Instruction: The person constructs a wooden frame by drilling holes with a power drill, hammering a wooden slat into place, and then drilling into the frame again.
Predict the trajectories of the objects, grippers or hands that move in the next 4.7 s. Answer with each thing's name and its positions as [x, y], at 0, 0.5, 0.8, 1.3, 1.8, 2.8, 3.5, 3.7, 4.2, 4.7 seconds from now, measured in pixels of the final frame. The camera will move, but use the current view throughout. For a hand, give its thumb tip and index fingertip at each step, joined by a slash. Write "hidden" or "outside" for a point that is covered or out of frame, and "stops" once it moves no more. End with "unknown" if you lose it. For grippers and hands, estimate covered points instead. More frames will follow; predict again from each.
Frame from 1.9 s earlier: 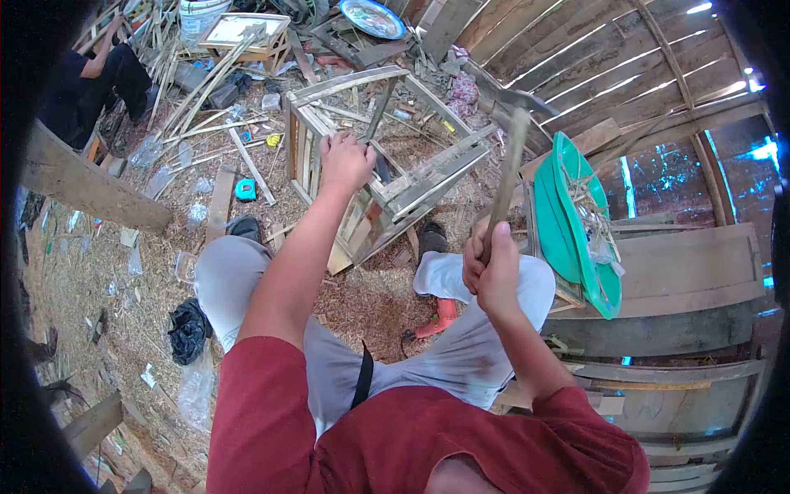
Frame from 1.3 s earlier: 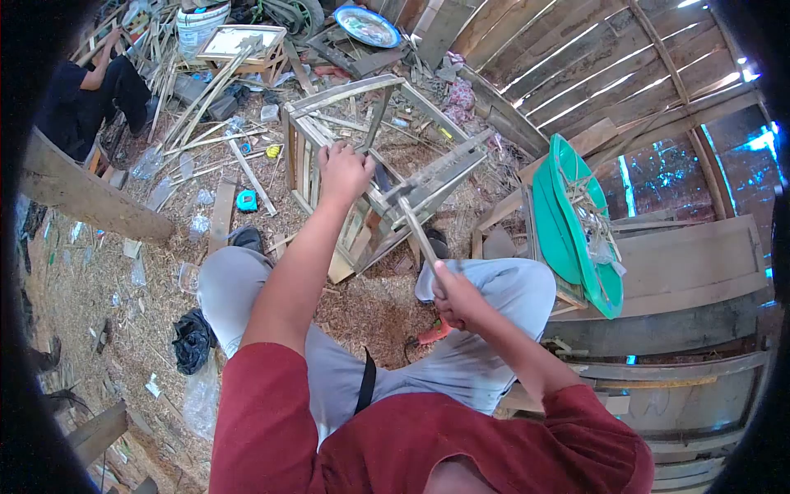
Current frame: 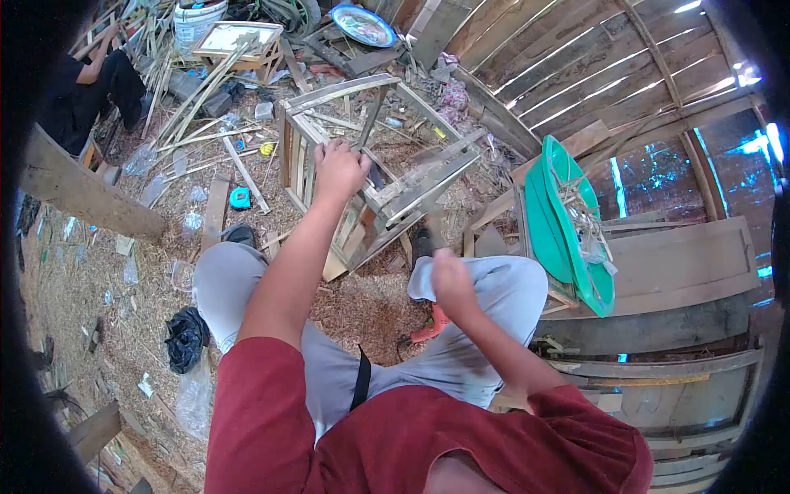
wooden-handled hammer: [432, 216] [409, 230] [500, 174] [469, 199] [406, 228] [420, 223] [486, 177] [409, 223] [414, 220] [430, 211]
right hand: [444, 250]/[438, 277] [426, 260]/[430, 289] [480, 223]/[466, 259] [455, 238]/[447, 272] [436, 252]/[433, 277] [440, 248]/[444, 282] [485, 219]/[465, 252] [431, 250]/[437, 284] [435, 250]/[439, 283] [445, 241]/[446, 276]

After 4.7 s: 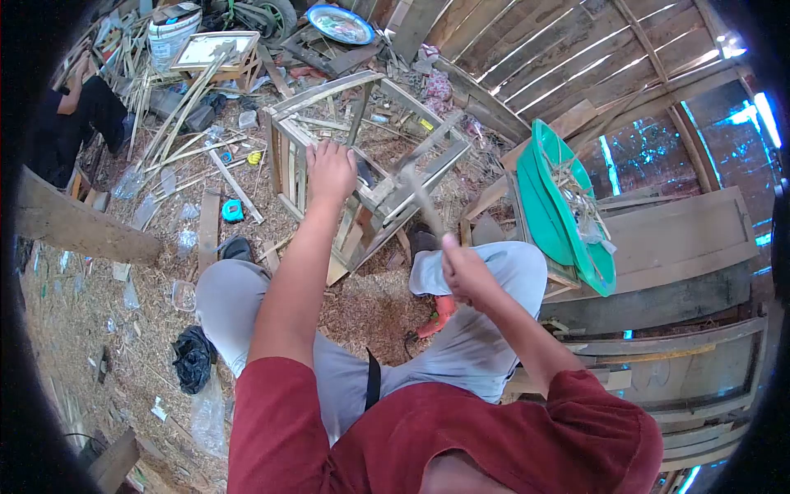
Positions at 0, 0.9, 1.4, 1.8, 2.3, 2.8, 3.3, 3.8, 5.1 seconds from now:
wooden-handled hammer: [427, 207] [422, 207] [439, 193] [476, 101] [509, 107] [512, 111] [512, 110] [509, 110] [500, 112]
long wooden slat: [420, 151] [420, 151] [420, 151] [420, 151] [434, 141] [441, 146] [444, 150] stops
left hand: [350, 153]/[343, 151] [350, 151]/[343, 150] [351, 154]/[344, 151] [385, 173]/[371, 160] [391, 189]/[383, 170] stops
right hand: [445, 236]/[450, 272] [444, 234]/[452, 273] [456, 227]/[456, 265] [486, 128]/[479, 156] [507, 125]/[494, 144] [509, 129]/[496, 148] [509, 129]/[495, 148] [506, 130]/[493, 149] [496, 130]/[488, 150]

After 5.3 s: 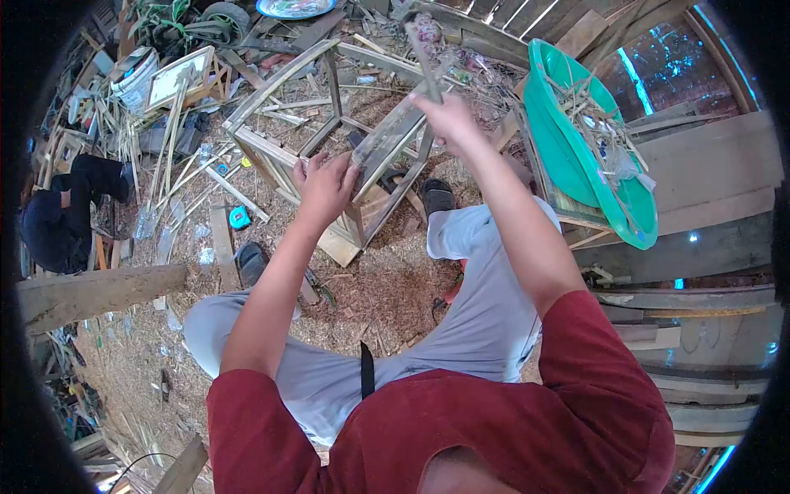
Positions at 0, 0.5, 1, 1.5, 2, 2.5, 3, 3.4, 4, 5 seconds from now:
wooden-handled hammer: [426, 68] [387, 79] [380, 82] [378, 87] [379, 85] [379, 90] [377, 89] [376, 87] [375, 89] [367, 89]
left hand: [353, 170]/[347, 155] [355, 170]/[350, 156] [335, 163]/[325, 133] [322, 182]/[294, 190] [332, 176]/[310, 181] [330, 176]/[319, 176] [335, 183]/[305, 186] [343, 193]/[317, 152] [313, 195]/[288, 177] [311, 164]/[296, 180]
right hand: [412, 97]/[418, 110] [373, 132]/[403, 125] [372, 135]/[396, 123] [370, 138]/[392, 123] [371, 134]/[395, 125] [371, 138]/[395, 128] [371, 137]/[393, 124] [372, 136]/[396, 126] stops

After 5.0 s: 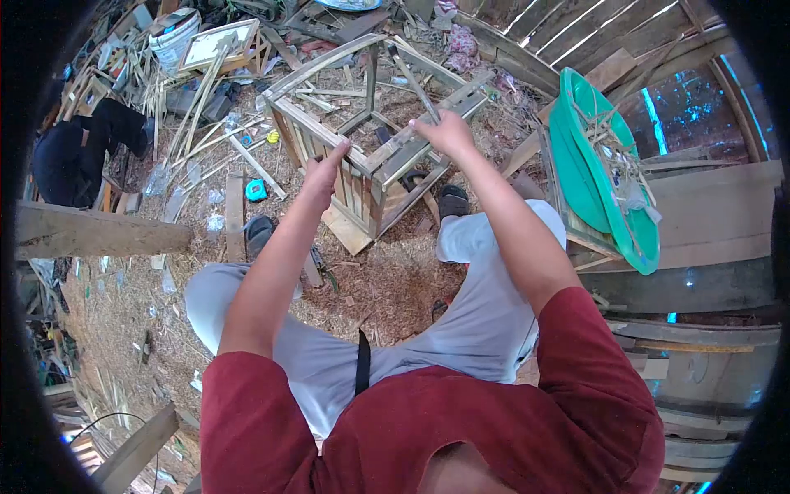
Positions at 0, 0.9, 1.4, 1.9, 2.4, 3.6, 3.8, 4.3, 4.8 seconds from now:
wooden-handled hammer: [413, 84] [405, 167] [400, 166] [410, 147] [424, 142] [455, 49] [477, 67] [485, 69] [455, 50]
wooden box frame: [373, 133] [373, 133] [373, 133] [373, 133] [373, 133] [373, 133] [372, 124] [374, 124] [357, 124]
long wooden slat: [431, 120] [432, 114] [432, 114] [432, 114] [432, 114] [432, 114] [432, 114] [431, 108] [380, 94]
left hand: [350, 142]/[328, 158] [350, 142]/[305, 153] [351, 145]/[323, 156] [352, 144]/[320, 156] [349, 143]/[326, 156] [411, 181]/[382, 130] [414, 185]/[385, 126] [378, 138]/[324, 136] [296, 104]/[305, 128]
right hand: [409, 122]/[429, 127] [437, 201]/[447, 235] [439, 196]/[452, 229] [450, 187]/[461, 225] [454, 178]/[464, 219] [457, 76]/[465, 84] [473, 87]/[481, 91] [475, 92]/[483, 91] [453, 77]/[461, 78]

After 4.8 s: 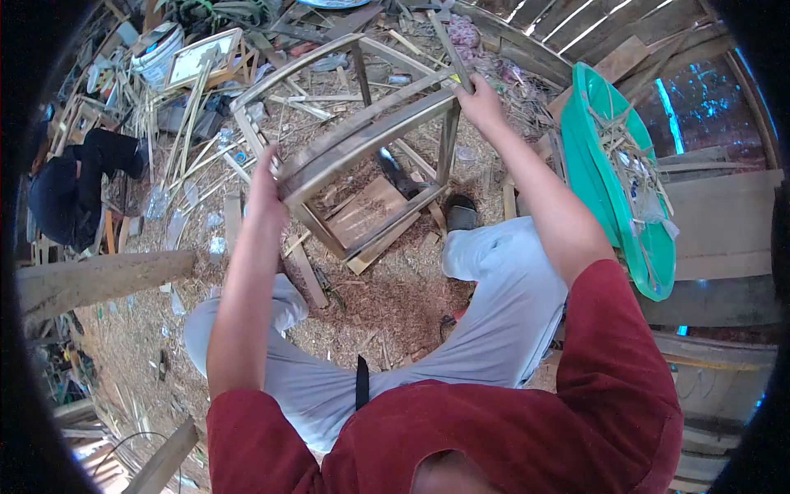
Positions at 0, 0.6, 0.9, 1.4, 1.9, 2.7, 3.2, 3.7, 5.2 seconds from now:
wooden-handled hammer: [452, 53] [437, 90] [435, 118] [528, 96] [455, 164] hidden hidden hidden hidden
wooden box frame: [349, 142] [339, 158] [329, 177] [331, 168] [313, 167] [299, 165] [314, 177] [342, 167] [341, 174]
long wooden slat: [367, 115] [345, 136] [374, 184] [357, 143] [324, 124] [306, 138] [347, 163] [375, 158] [367, 162]
hand saw with dark handle: [395, 172] [395, 172] [395, 172] [395, 172] [395, 172] [429, 181] [533, 136] [495, 176] hidden
left hand: [273, 140]/[288, 160] [233, 155]/[212, 163] [378, 218]/[358, 162] [345, 201]/[335, 150] [310, 196]/[291, 144] [303, 200]/[279, 154] [359, 209]/[337, 176] [393, 198]/[376, 171] [257, 198]/[243, 203]
right hand: [452, 86]/[462, 85] [438, 130]/[444, 132] [436, 163]/[432, 159] [505, 125]/[513, 125] [464, 184]/[468, 176] [438, 191]/[440, 187] [538, 144]/[539, 149] [486, 181]/[498, 186] [437, 127]/[426, 135]

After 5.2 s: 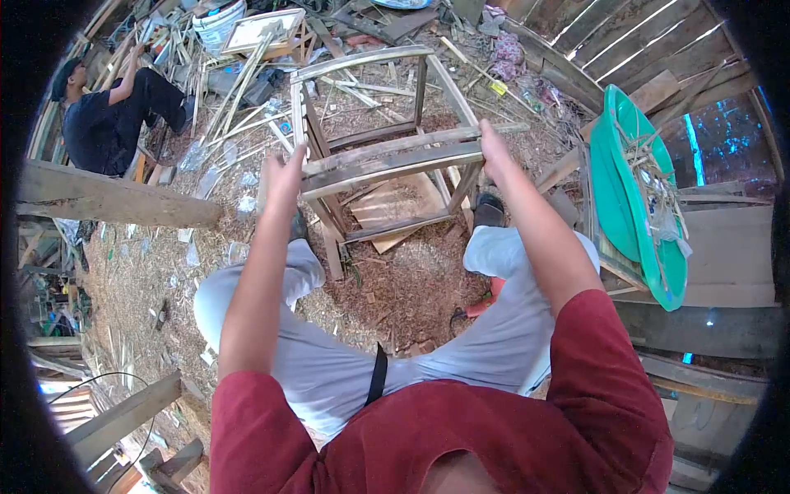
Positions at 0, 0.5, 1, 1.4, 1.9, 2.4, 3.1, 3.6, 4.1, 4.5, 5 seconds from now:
wooden box frame: [386, 146] [372, 142] [357, 141] [354, 144] [370, 138] [426, 172] [426, 172] [426, 172] [371, 144] [349, 144] [340, 143]
long wooden slat: [411, 142] [398, 138] [383, 139] [375, 140] [384, 135] [393, 128] [393, 128] [393, 128] [384, 134] [377, 138] [372, 143]
red power drill: [490, 296] [490, 296] [490, 296] [490, 296] [490, 296] [490, 296] [493, 285] [531, 288] [565, 254] [600, 204] [520, 121]
left hand: [309, 145]/[291, 151] [293, 146]/[293, 151] [273, 151]/[273, 156] [329, 143]/[319, 121] [401, 168]/[400, 137] [520, 206]/[523, 182] [524, 220]/[523, 201] [490, 194]/[493, 178] [430, 177]/[412, 130] [422, 176]/[401, 121] [419, 171]/[397, 134]
right hand: [479, 120]/[468, 128] [466, 120]/[460, 133] [442, 120]/[440, 136] [438, 123]/[425, 134] [464, 110]/[469, 126] [602, 291]/[594, 283] [483, 290]/[499, 297] [523, 292]/[533, 291] [554, 278]/[577, 265] [590, 240]/[619, 227] [524, 148]/[548, 108]

